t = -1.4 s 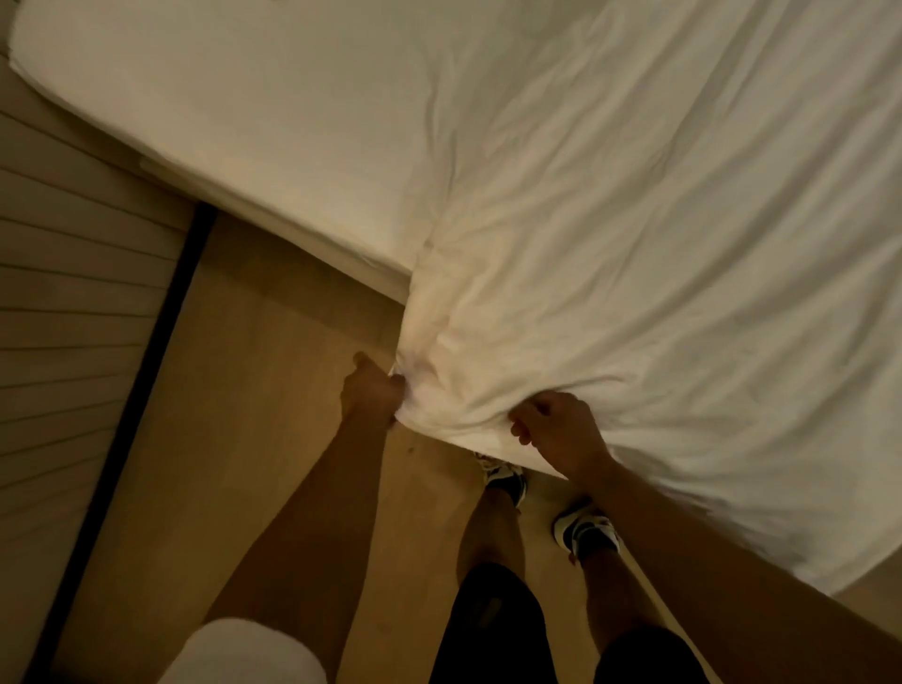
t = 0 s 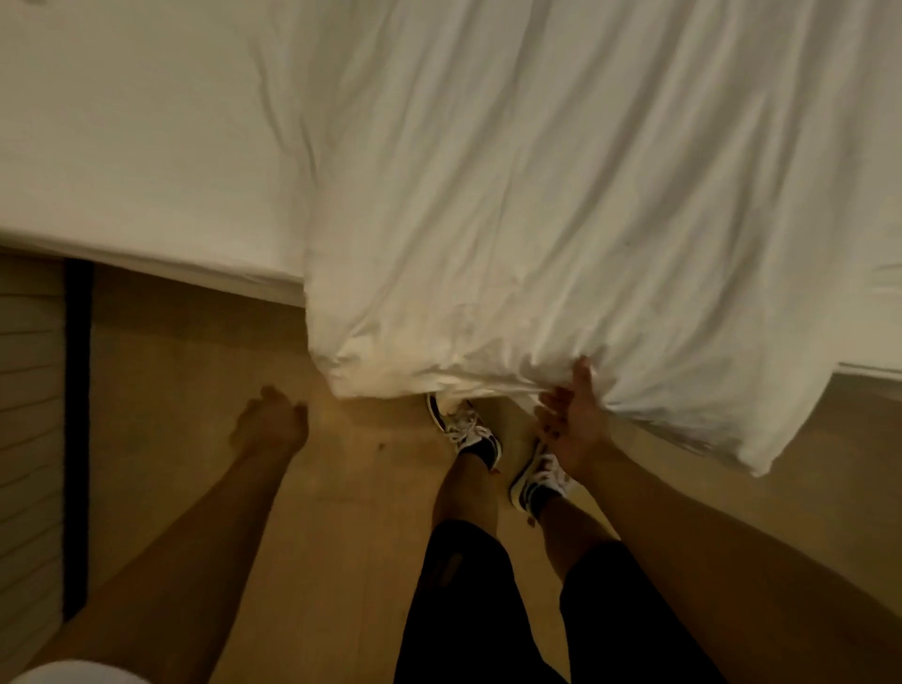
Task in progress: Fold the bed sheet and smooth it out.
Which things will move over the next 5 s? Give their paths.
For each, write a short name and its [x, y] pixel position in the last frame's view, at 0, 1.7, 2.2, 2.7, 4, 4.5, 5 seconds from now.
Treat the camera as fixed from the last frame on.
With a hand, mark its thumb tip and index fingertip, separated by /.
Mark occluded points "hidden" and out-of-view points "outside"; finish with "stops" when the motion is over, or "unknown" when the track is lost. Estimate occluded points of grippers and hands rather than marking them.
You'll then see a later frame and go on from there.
white duvet: [578, 197] [619, 276] [590, 280] [567, 284] [709, 224] outside outside
left hand: [332, 398]/[289, 409] [428, 320]/[431, 311] unknown
right hand: [587, 360]/[544, 391] [710, 348]/[653, 344] unknown

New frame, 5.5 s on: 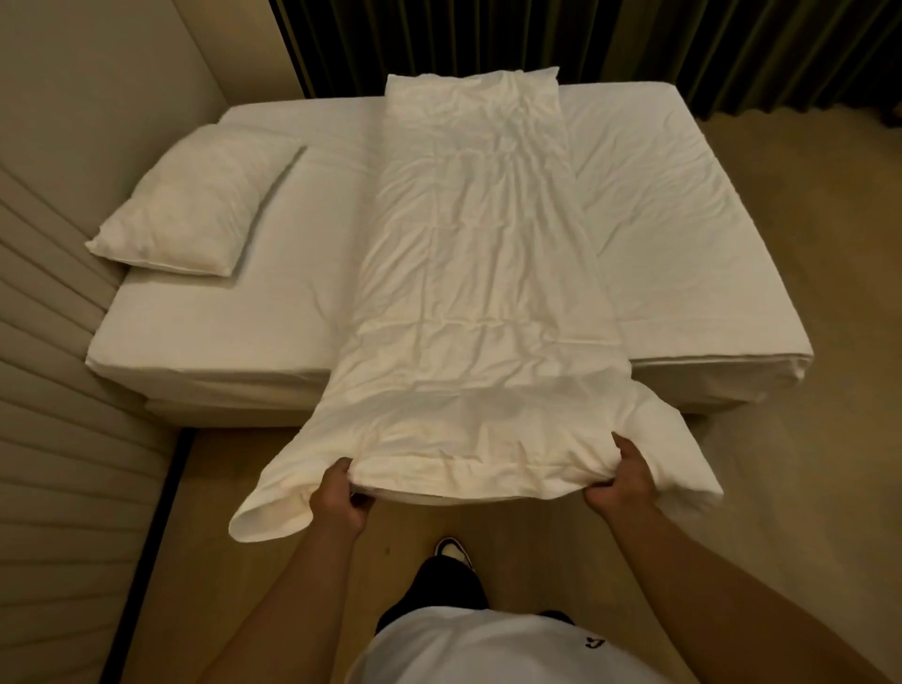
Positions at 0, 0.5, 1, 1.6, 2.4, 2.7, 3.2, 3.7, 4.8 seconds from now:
white duvet: [476, 289] [474, 247] [478, 254] [477, 255] [493, 262] [484, 267] [469, 254] [482, 259] [465, 211]
left hand: [363, 462]/[357, 465] [362, 249]/[354, 260] [384, 87]/[382, 96] [447, 216]/[432, 200] [477, 195]/[466, 180] [480, 207]/[466, 195] [475, 238]/[459, 222] [408, 265]/[384, 265] [606, 325]/[602, 304]
right hand: [608, 432]/[597, 433] [582, 237]/[596, 248] [555, 96]/[560, 97] [507, 210]/[515, 195] [540, 189]/[551, 178] [543, 201]/[552, 191] [517, 238]/[520, 224] [547, 260]/[556, 249] [648, 338]/[678, 348]

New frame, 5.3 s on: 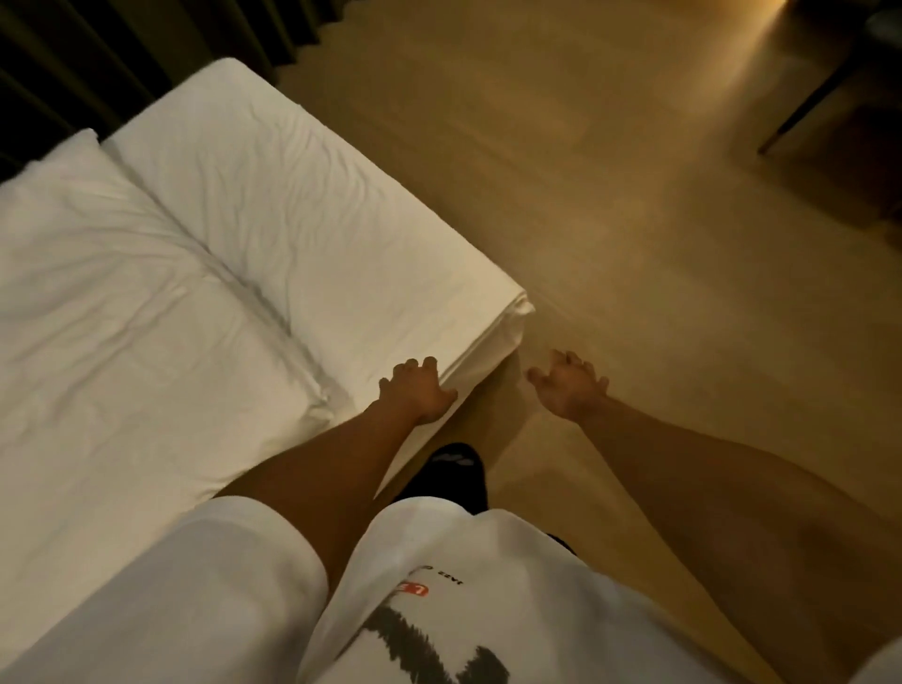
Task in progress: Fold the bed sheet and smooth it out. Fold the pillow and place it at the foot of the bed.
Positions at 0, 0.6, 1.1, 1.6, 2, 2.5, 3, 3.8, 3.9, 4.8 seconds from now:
white duvet: [120, 360] [120, 360] [120, 360] [120, 360] [120, 360] [120, 360] [120, 360] [120, 360] [120, 360] [110, 316]
left hand: [455, 384]/[431, 359] [503, 167]/[478, 170] [448, 48]/[430, 73] outside/[314, 23] outside/[222, 1] outside/[142, 2] [54, 10]/[71, 42] outside outside [17, 187]/[45, 208]
right hand: [528, 361]/[552, 349] [570, 120]/[581, 114] [489, 4]/[490, 9] outside outside outside outside/[19, 8] outside outside outside

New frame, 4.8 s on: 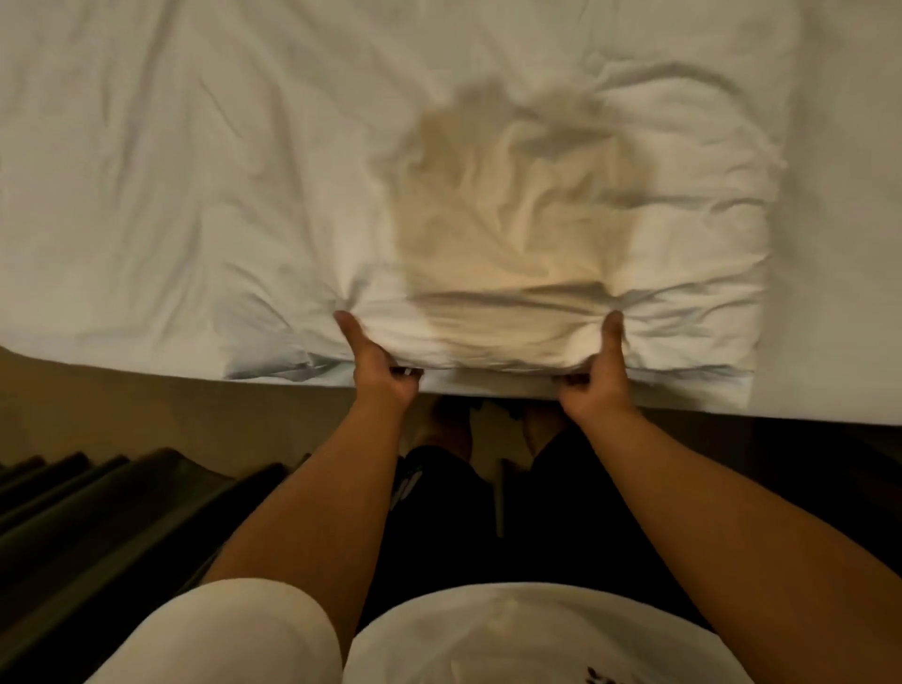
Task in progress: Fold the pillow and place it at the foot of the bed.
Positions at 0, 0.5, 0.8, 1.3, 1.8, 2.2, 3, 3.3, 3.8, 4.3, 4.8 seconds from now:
white duvet: [493, 176] [497, 190] [500, 203] [493, 193] [493, 208] [496, 197] outside outside outside outside outside
left hand: [346, 303]/[389, 321] [295, 314]/[350, 310] [349, 325]/[404, 335] [369, 284]/[386, 298] [332, 315]/[352, 344] [301, 312]/[340, 306] [121, 144]/[180, 150] outside unknown
right hand: [606, 304]/[581, 327] [597, 303]/[589, 313] [598, 286]/[568, 287] [590, 169]/[571, 188] [590, 326]/[575, 340] [595, 307]/[579, 307] [676, 161]/[660, 148] outside unknown

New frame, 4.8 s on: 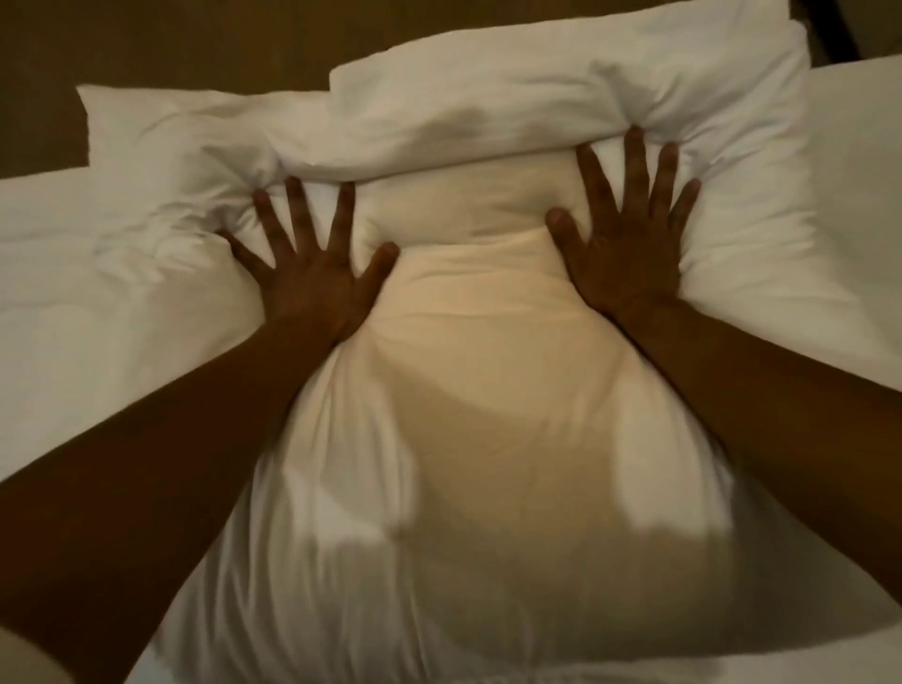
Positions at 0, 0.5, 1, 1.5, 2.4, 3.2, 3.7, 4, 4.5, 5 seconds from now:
white duvet: [479, 353] [478, 349] [475, 277] stops
left hand: [390, 251]/[342, 189] [285, 468]/[228, 394] outside unknown
right hand: [560, 217]/[592, 156] [698, 393]/[726, 327] outside unknown

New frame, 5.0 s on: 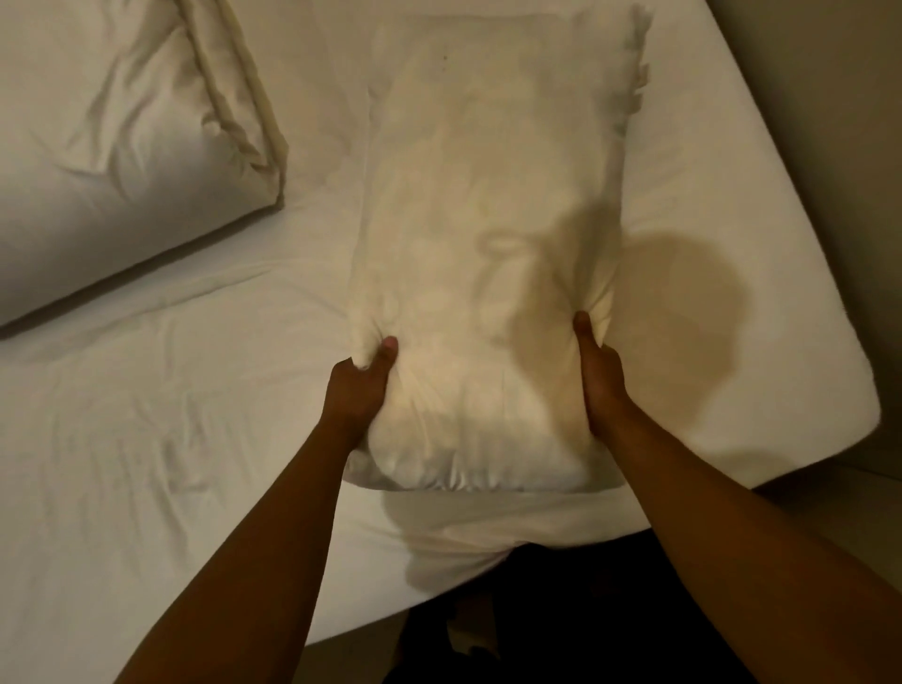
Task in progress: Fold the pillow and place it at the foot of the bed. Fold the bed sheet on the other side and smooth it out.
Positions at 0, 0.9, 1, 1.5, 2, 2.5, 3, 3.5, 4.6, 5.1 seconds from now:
white pillow: [490, 254] [407, 367] [408, 368] [351, 414] [316, 445] [316, 445] hidden hidden hidden hidden
left hand: [391, 340]/[388, 368] [256, 529]/[276, 544] [251, 535]/[254, 532] [130, 528]/[135, 518] outside/[215, 679] outside outside outside outside outside
right hand: [579, 320]/[558, 347] [487, 414]/[479, 417] [480, 420]/[478, 414] [433, 496]/[454, 481] [317, 634]/[319, 591] outside outside outside outside outside

